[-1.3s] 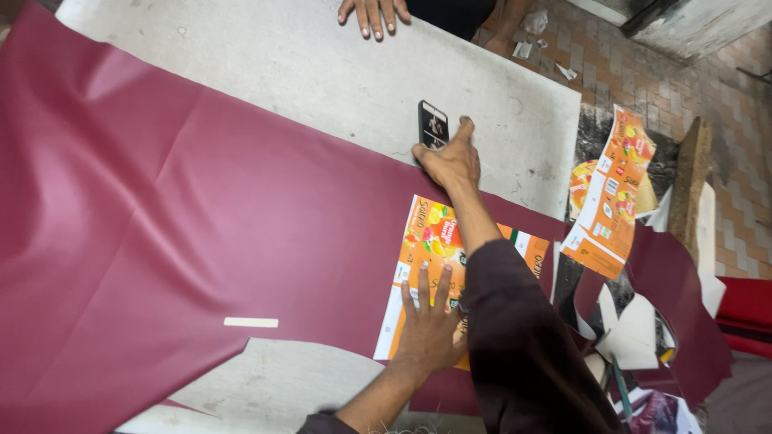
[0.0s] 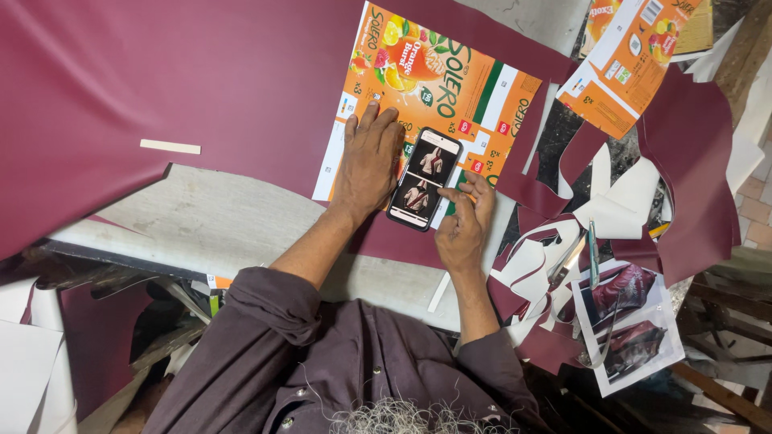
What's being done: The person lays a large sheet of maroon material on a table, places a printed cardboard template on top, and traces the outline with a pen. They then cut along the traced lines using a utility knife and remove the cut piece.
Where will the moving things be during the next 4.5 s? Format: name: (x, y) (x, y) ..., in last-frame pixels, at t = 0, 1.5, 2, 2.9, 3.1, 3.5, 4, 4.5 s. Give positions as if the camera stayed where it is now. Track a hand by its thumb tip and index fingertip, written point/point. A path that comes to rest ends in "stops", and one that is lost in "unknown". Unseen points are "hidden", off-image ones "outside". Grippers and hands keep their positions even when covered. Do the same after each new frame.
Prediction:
right hand: (458, 219)/(448, 190) (437, 206)/(457, 181) (416, 203)/(452, 150) (414, 234)/(420, 204) (419, 232)/(428, 210) (405, 213)/(410, 190) (421, 237)/(426, 218) (419, 242)/(419, 223)

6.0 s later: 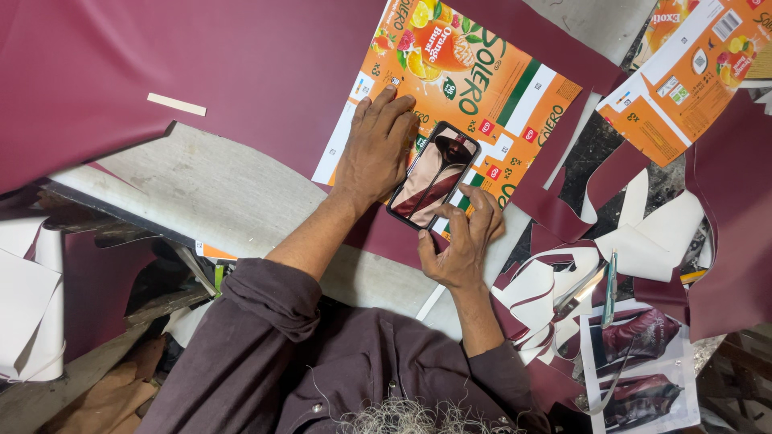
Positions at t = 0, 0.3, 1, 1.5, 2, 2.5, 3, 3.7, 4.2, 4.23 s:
right hand: (422, 230)/(435, 212) (419, 229)/(424, 205) (426, 226)/(438, 212) (428, 229)/(440, 217) (404, 239)/(415, 211) (405, 243)/(415, 222) (425, 235)/(444, 205) (408, 207)/(481, 158) (416, 201)/(458, 164) (421, 200)/(464, 164)

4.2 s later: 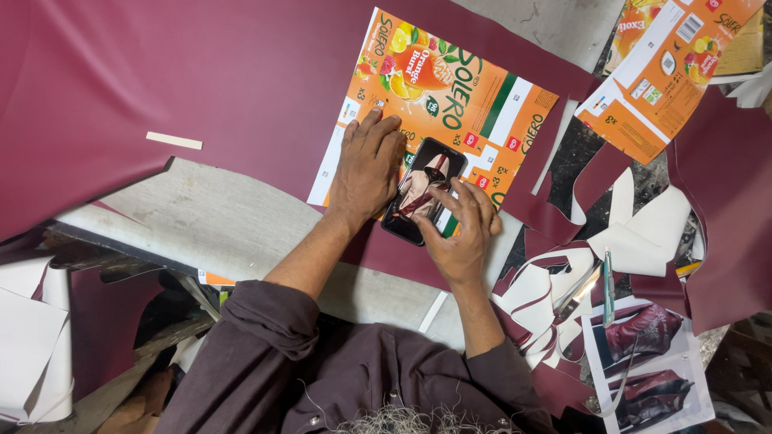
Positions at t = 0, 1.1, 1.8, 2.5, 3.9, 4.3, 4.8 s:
black smartphone: (423, 190) (423, 190) (425, 176) outside outside stops
teal pen: (608, 288) (608, 288) (608, 288) hidden (665, 283) (663, 273) (683, 202)
left hand: (397, 156)/(399, 130) (398, 154)/(400, 129) (395, 147)/(400, 122) (415, 146)/(418, 114) (471, 171)/(479, 109) (474, 170)/(482, 106) (469, 180)/(474, 120)
right hand: (418, 218)/(454, 180) (449, 207)/(476, 183) (401, 246)/(434, 143) (477, 54)/outside (647, 271)/(674, 261) (637, 267)/(657, 257) (617, 198)/(652, 193)

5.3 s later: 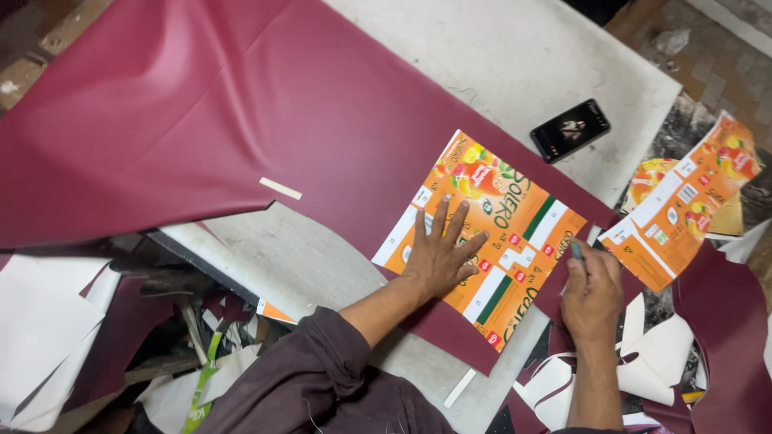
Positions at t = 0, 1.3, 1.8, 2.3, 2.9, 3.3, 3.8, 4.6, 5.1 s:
teal pen: (579, 257) (395, 188) (408, 170) (415, 163) (439, 145) (445, 130) (462, 106) (475, 81) (494, 78)
left hand: (479, 274)/(486, 234) (479, 288)/(486, 266) (477, 267)/(472, 242) (484, 276)/(490, 239) (485, 281)/(491, 240) (486, 272)/(490, 233) stops
right hand: (575, 261)/(576, 243) (398, 244)/(383, 238) (410, 222)/(398, 218) (420, 212)/(410, 207) (447, 191)/(429, 184) (454, 175)/(438, 170) (470, 152)/(457, 147) (470, 129)/(465, 124) (501, 119)/(479, 115)

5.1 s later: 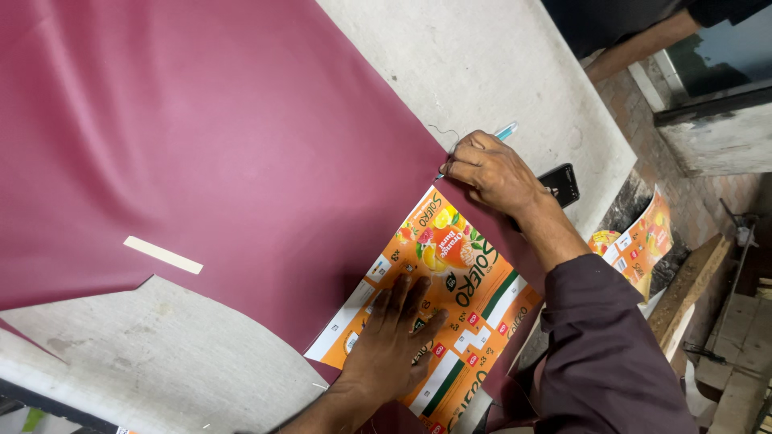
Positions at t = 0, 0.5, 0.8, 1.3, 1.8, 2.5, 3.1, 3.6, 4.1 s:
teal pen: (479, 149) hidden hidden hidden hidden hidden hidden (499, 347) (466, 351)
left hand: (431, 356)/(444, 310) (424, 282)/(421, 272) (415, 284)/(419, 272) (383, 328)/(424, 258) (390, 350)/(439, 254) (403, 380)/(460, 277) (416, 285)/(464, 218) unknown
right hand: (467, 180)/(446, 173) (474, 258)/(473, 237) (461, 271)/(466, 257) (468, 279)/(472, 266) (468, 283)/(471, 273) (473, 289)/(480, 278) (506, 280)/(527, 259) (483, 359)/(495, 343) (456, 358)/(459, 351)

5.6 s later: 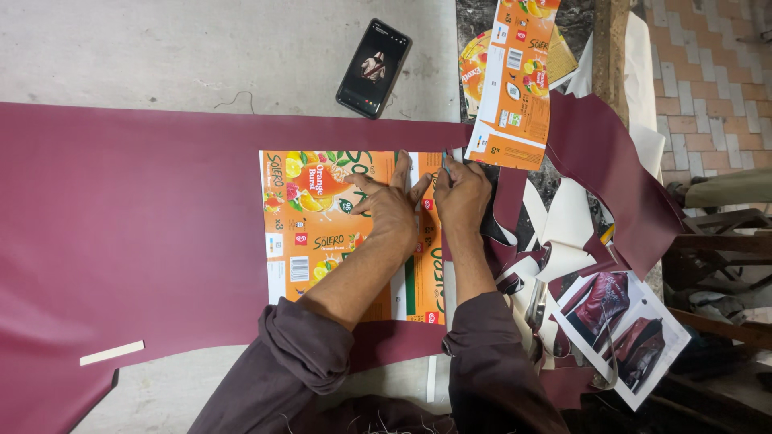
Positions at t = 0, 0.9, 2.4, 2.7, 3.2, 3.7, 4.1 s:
teal pen: (449, 168) (448, 217) (459, 366) (395, 349) (358, 305) (376, 304) (407, 312)
left hand: (384, 230)/(423, 175) (385, 235)/(426, 173) (387, 267)/(404, 183) (352, 265)/(390, 221) (368, 230)/(395, 212) (358, 238)/(403, 210) (364, 239)/(407, 212)
right hand: (442, 170)/(449, 155) (445, 222)/(446, 220) (455, 363)/(458, 345) (397, 353)/(391, 340) (329, 332)/(312, 328) (340, 323)/(326, 319) (382, 321)/(366, 316)

